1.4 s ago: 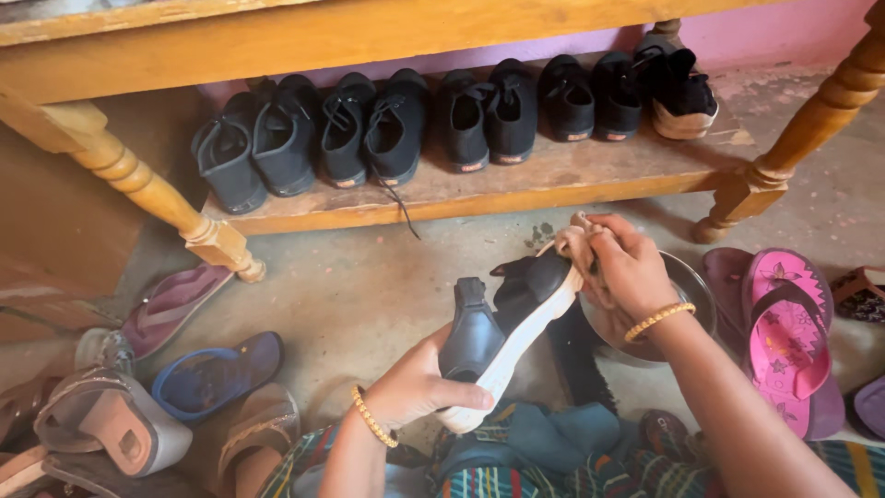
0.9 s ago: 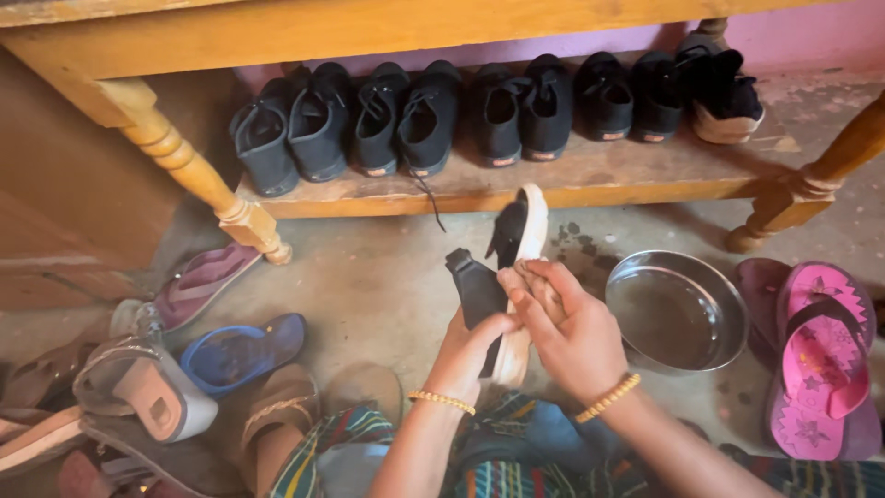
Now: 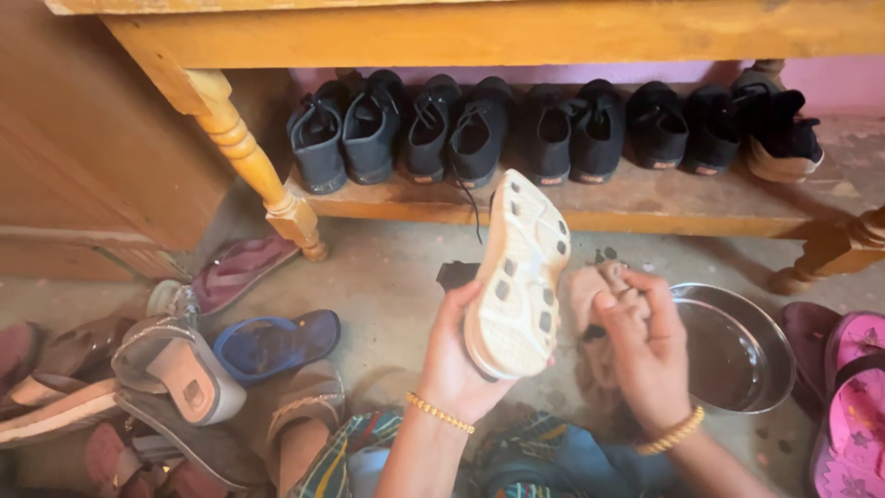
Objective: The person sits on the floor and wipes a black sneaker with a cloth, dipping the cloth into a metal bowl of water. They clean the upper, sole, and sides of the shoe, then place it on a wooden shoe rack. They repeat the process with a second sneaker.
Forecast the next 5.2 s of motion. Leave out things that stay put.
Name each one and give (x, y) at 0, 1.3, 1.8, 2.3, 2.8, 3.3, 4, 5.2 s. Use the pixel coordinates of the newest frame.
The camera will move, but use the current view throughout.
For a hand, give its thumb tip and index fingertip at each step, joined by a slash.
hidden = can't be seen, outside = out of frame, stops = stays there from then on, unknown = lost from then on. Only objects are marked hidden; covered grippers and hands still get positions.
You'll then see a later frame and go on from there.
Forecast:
black sandal with white sole: (514, 279) (536, 279) (573, 260) (611, 297) (627, 303) (632, 294) (643, 300) (538, 248)
beige cleaning cloth: (603, 315) (544, 334) (597, 294) (588, 324) (586, 320) (563, 355) (576, 317) (536, 346)
left hand: (469, 283)/(525, 275) (495, 322)/(539, 323) (533, 341)/(506, 280) (530, 370)/(531, 326) (542, 365)/(563, 339) (546, 351)/(539, 309) (547, 356)/(544, 355) (527, 305)/(456, 284)
right hand: (604, 309)/(613, 282) (556, 369)/(558, 342) (617, 324)/(609, 278) (567, 346)/(562, 323) (592, 314)/(583, 291) (550, 376)/(547, 336) (587, 306)/(598, 286) (535, 357)/(546, 348)

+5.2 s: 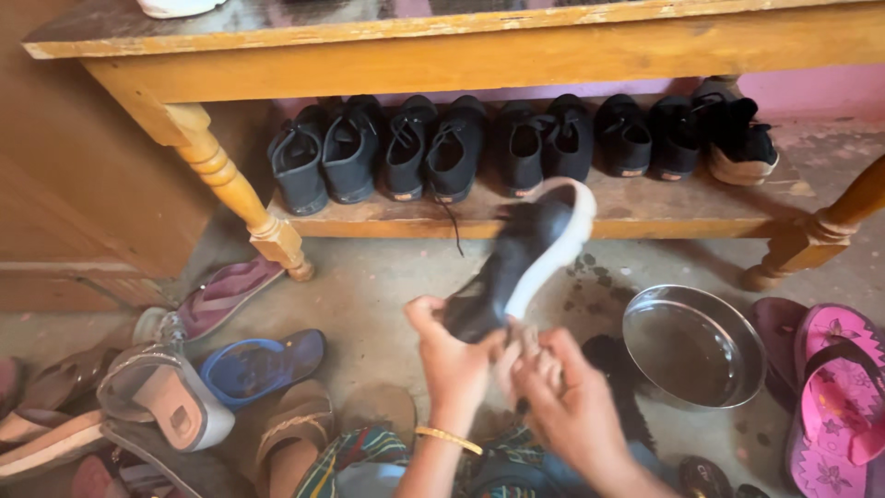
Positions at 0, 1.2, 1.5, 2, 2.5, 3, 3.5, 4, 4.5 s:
black sandal with white sole: (523, 263) (517, 275) (517, 288) (516, 323) (536, 322) (527, 347) (531, 350) (494, 357) (473, 354)
beige cleaning cloth: (526, 360) (574, 363) (589, 357) (606, 286) (519, 355) (573, 316) (531, 330) (594, 318) (514, 344)
left hand: (515, 319)/(445, 301) (512, 366)/(483, 296) (495, 372)/(481, 313) (493, 362)/(470, 352) (518, 382)/(496, 369) (500, 346)/(489, 347) (537, 384)/(495, 347) (481, 353)/(461, 332) (461, 346)/(459, 318)
right hand: (526, 371)/(536, 361) (556, 362)/(554, 351) (596, 309)/(580, 310) (627, 307)/(635, 274) (547, 376)/(543, 362) (575, 328)/(584, 306) (524, 336)/(528, 324) (590, 317)/(588, 306) (521, 348)/(514, 337)

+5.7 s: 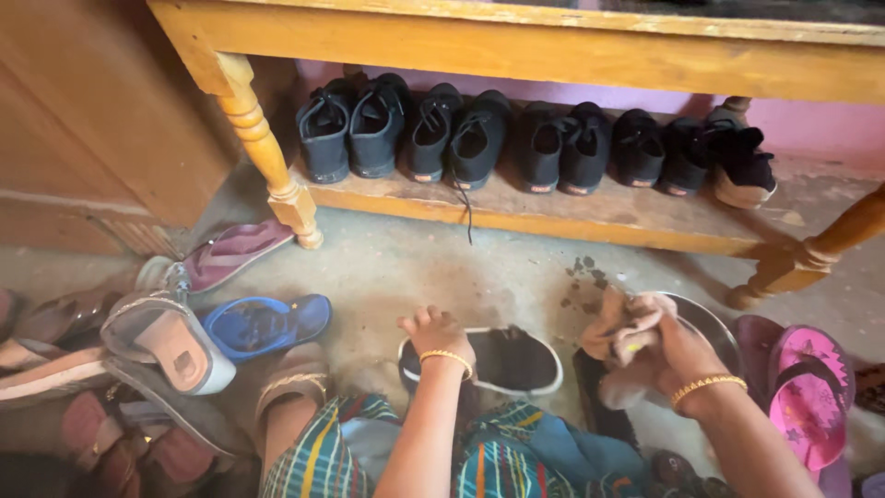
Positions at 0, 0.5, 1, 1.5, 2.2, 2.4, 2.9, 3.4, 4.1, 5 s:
black sandal with white sole: (487, 361) (515, 343) (526, 328) (529, 364) (522, 363) (504, 349) (522, 337) (524, 350) (520, 325) (486, 288)
beige cleaning cloth: (622, 339) (538, 321) (528, 335) (627, 277) (608, 280) (661, 281) (530, 355) (537, 330) (523, 350) (502, 389)
left hand: (467, 365)/(447, 329) (508, 355)/(484, 349) (506, 353)/(488, 340) (519, 341)/(503, 332) (497, 323)/(487, 332) (479, 311)/(471, 329) (509, 330)/(491, 333) (505, 336)/(488, 334) (501, 312)/(488, 322) (446, 286)/(450, 292)
right hand: (656, 306)/(633, 312) (554, 335)/(567, 312) (532, 356)/(537, 330) (636, 288)/(635, 274) (627, 283)/(607, 283) (632, 292)/(622, 286) (547, 359)/(541, 315) (540, 349)/(541, 323) (538, 355)/(533, 338) (511, 415)/(491, 357)

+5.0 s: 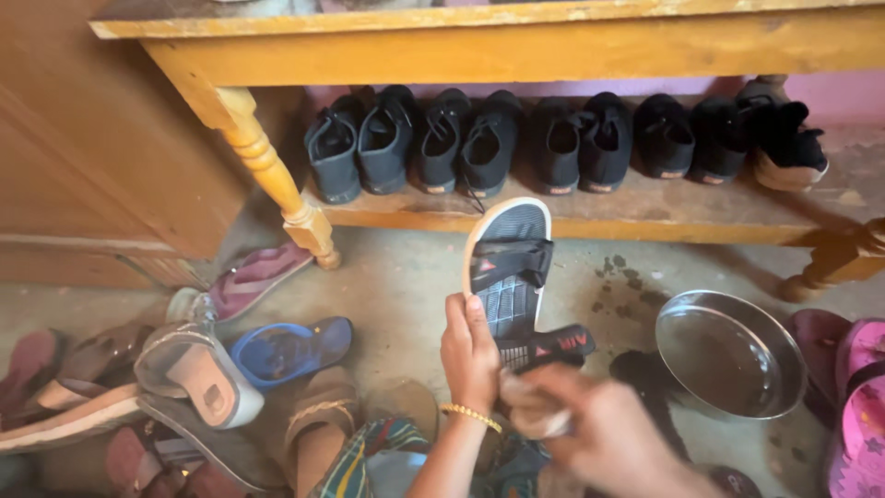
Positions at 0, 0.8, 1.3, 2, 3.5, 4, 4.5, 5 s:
black sandal with white sole: (509, 297) (517, 307) (594, 273) (494, 302) (572, 329) (635, 327) (616, 358) (523, 369)
beige cleaning cloth: (534, 408) (616, 346) (633, 387) (649, 310) hidden hidden (559, 487) (549, 439)
left hand: (467, 300)/(471, 303) (492, 307)/(479, 319) (577, 373)/(550, 323) (484, 315)/(476, 291) (522, 337)/(512, 317) (679, 490)/(618, 418) (559, 329)/(485, 313) (462, 336)/(451, 354)
right hand: (545, 436)/(519, 374) (601, 347)/(594, 339) (627, 323)/(603, 349) (674, 297)/(659, 268) (633, 330)/(559, 333) (719, 377)/(627, 346) (706, 325)/(605, 302) (576, 377)/(569, 357)

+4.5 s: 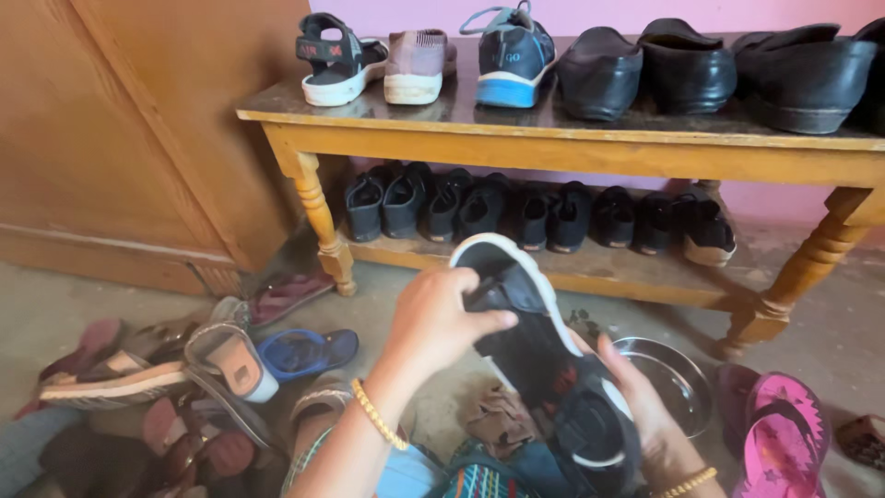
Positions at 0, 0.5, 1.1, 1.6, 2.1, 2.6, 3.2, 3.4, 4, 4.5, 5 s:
black sandal with white sole: (546, 353) (497, 392) (492, 356) (473, 357) (497, 362) (489, 365) (440, 346) (440, 336) (276, 120) (256, 73) (273, 74)
beige cleaning cloth: (498, 418) (515, 454) (457, 370) (467, 388) (444, 392) (479, 403) hidden hidden hidden hidden hidden
left hand: (507, 321)/(466, 309) (455, 362)/(445, 375) (451, 348)/(442, 358) (447, 336)/(449, 347) (425, 341)/(433, 359) (458, 343)/(458, 363) (380, 320)/(389, 338) (369, 298)/(378, 317) (287, 200)/(227, 156) (236, 110)/(248, 95) (294, 102)/(253, 95)
right hand: (604, 338)/(552, 328) (544, 411)/(541, 397) (494, 360)/(505, 357) (497, 351)/(481, 351) (451, 368)/(454, 349) (490, 352)/(501, 340) (518, 395)/(522, 330) (516, 364)/(494, 334) (340, 164)/(375, 158) (244, 111)/(251, 56) (317, 119)/(338, 114)

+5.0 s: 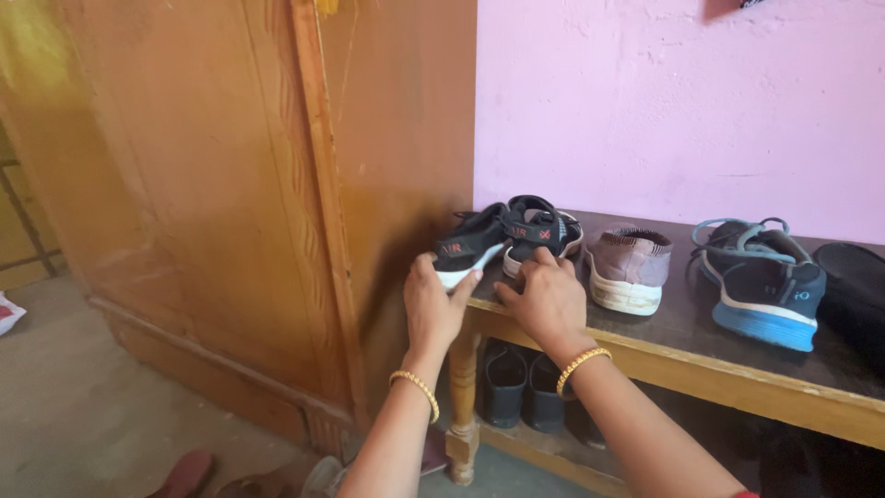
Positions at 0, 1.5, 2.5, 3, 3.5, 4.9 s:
black sandal with white sole: (470, 246) (486, 285) hidden hidden hidden hidden
left hand: (479, 271)/(435, 256) (513, 372)/(471, 354) outside outside outside outside
right hand: (498, 289)/(520, 287) (556, 388)/(594, 350) outside outside outside outside

